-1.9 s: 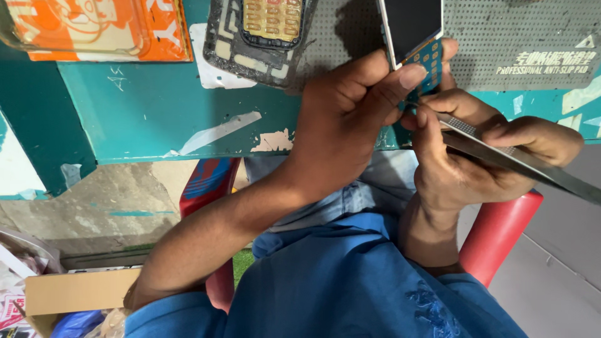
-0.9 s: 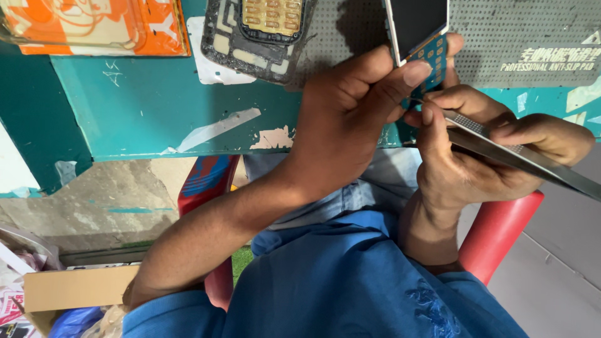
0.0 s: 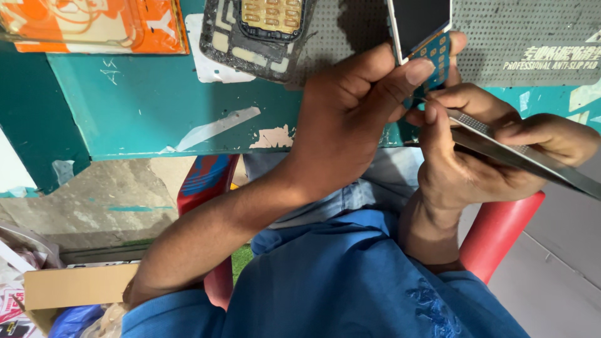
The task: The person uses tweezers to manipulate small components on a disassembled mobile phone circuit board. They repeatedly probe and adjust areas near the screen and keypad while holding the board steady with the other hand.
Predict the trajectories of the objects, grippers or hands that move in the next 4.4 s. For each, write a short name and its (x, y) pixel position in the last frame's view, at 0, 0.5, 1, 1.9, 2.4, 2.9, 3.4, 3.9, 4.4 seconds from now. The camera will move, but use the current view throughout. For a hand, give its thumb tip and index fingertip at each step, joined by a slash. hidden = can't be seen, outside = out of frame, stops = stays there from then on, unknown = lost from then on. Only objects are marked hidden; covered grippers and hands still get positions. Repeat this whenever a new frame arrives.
left hand: (420, 74)/(441, 56) (419, 75)/(441, 56) (425, 76)/(444, 56) (422, 74)/(443, 56) (422, 73)/(442, 58) (421, 78)/(440, 62) (417, 79)/(438, 64) stops
right hand: (436, 93)/(504, 108) (435, 94)/(508, 108) (436, 97)/(509, 117) (432, 95)/(517, 102) (431, 99)/(498, 107) (432, 101)/(496, 112) (426, 104)/(498, 123) (425, 101)/(493, 118) (421, 102)/(491, 120)

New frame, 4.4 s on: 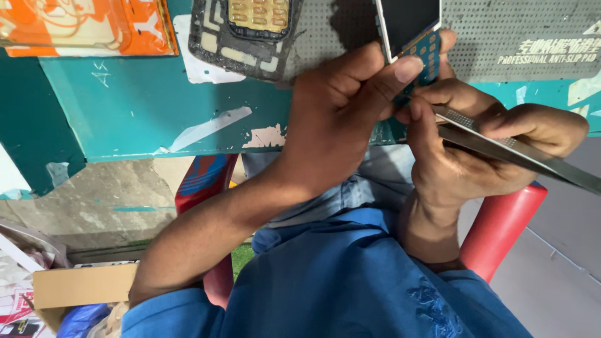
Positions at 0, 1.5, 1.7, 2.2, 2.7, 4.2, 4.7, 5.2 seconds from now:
blue phone circuit board with screen: (412, 32) (401, 34) (405, 31) (406, 33) (419, 45) (435, 32) stops
metal tweezers: (507, 149) (516, 144) (525, 141) (527, 132) (523, 150) (528, 152) stops
left hand: (409, 72)/(427, 64) (397, 88)/(418, 70) (399, 88)/(424, 62) (400, 97)/(425, 66) (416, 107)/(436, 65) (428, 96)/(457, 38) stops
right hand: (416, 101)/(486, 118) (466, 134)/(534, 119) (477, 132)/(535, 119) (467, 114)/(532, 119) (460, 101)/(547, 123) (459, 96)/(563, 107) (456, 96)/(570, 112) (457, 97)/(576, 117)

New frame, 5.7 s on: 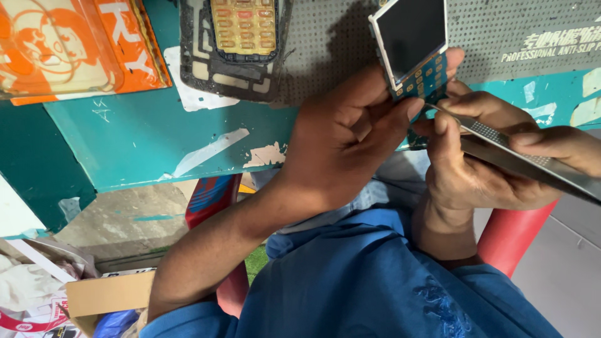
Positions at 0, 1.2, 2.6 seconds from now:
right hand: (449, 104)/(552, 115) (448, 102)/(534, 109) (440, 105)/(513, 96)

